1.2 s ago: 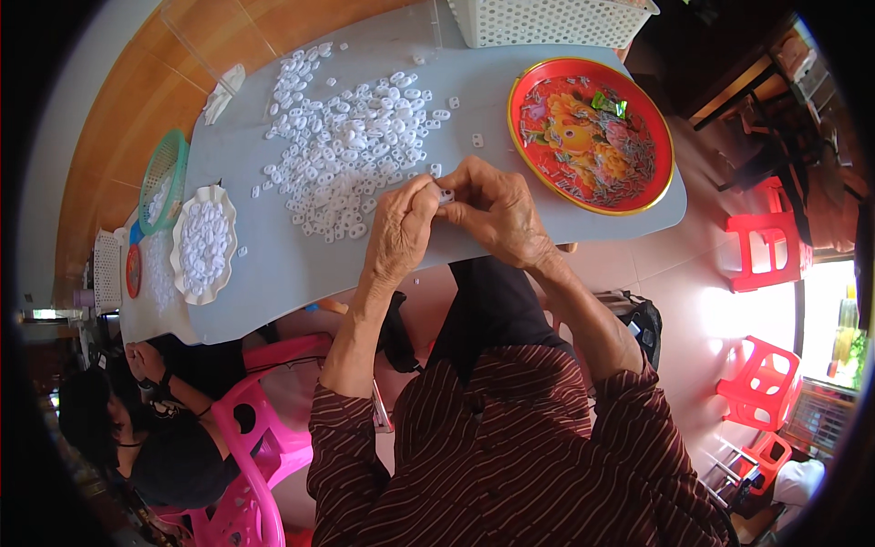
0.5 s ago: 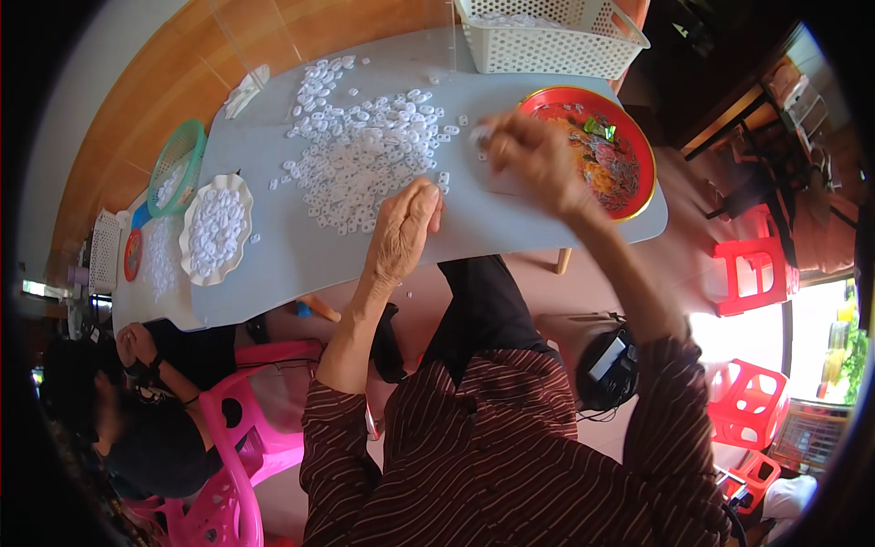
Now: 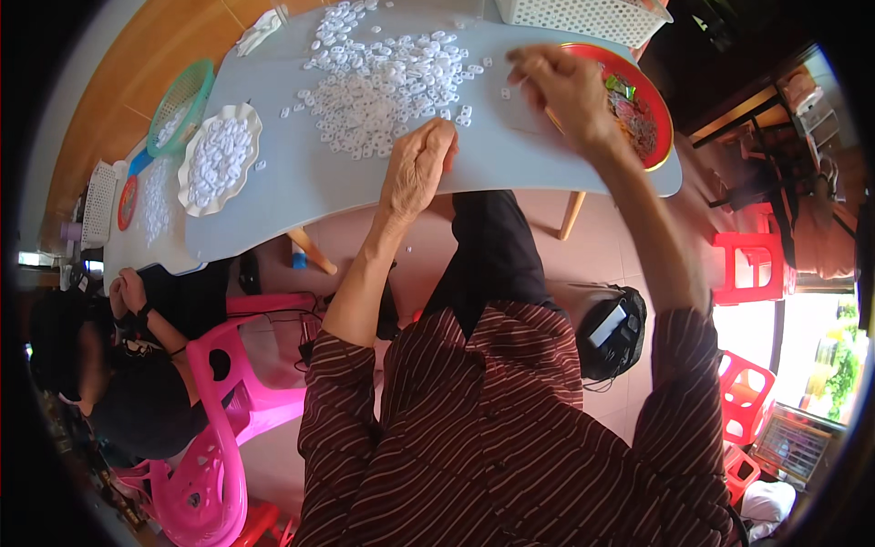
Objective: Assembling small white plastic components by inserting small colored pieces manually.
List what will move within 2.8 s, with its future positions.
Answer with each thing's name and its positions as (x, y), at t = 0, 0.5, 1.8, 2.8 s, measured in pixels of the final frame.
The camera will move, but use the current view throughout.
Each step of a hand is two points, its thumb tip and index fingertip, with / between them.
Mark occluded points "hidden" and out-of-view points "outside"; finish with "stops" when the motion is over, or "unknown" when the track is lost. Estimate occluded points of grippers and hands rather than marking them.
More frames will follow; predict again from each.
right hand: (529, 60)/(515, 64) (496, 142)/(492, 137) (485, 140)/(481, 133) (484, 141)/(481, 135)

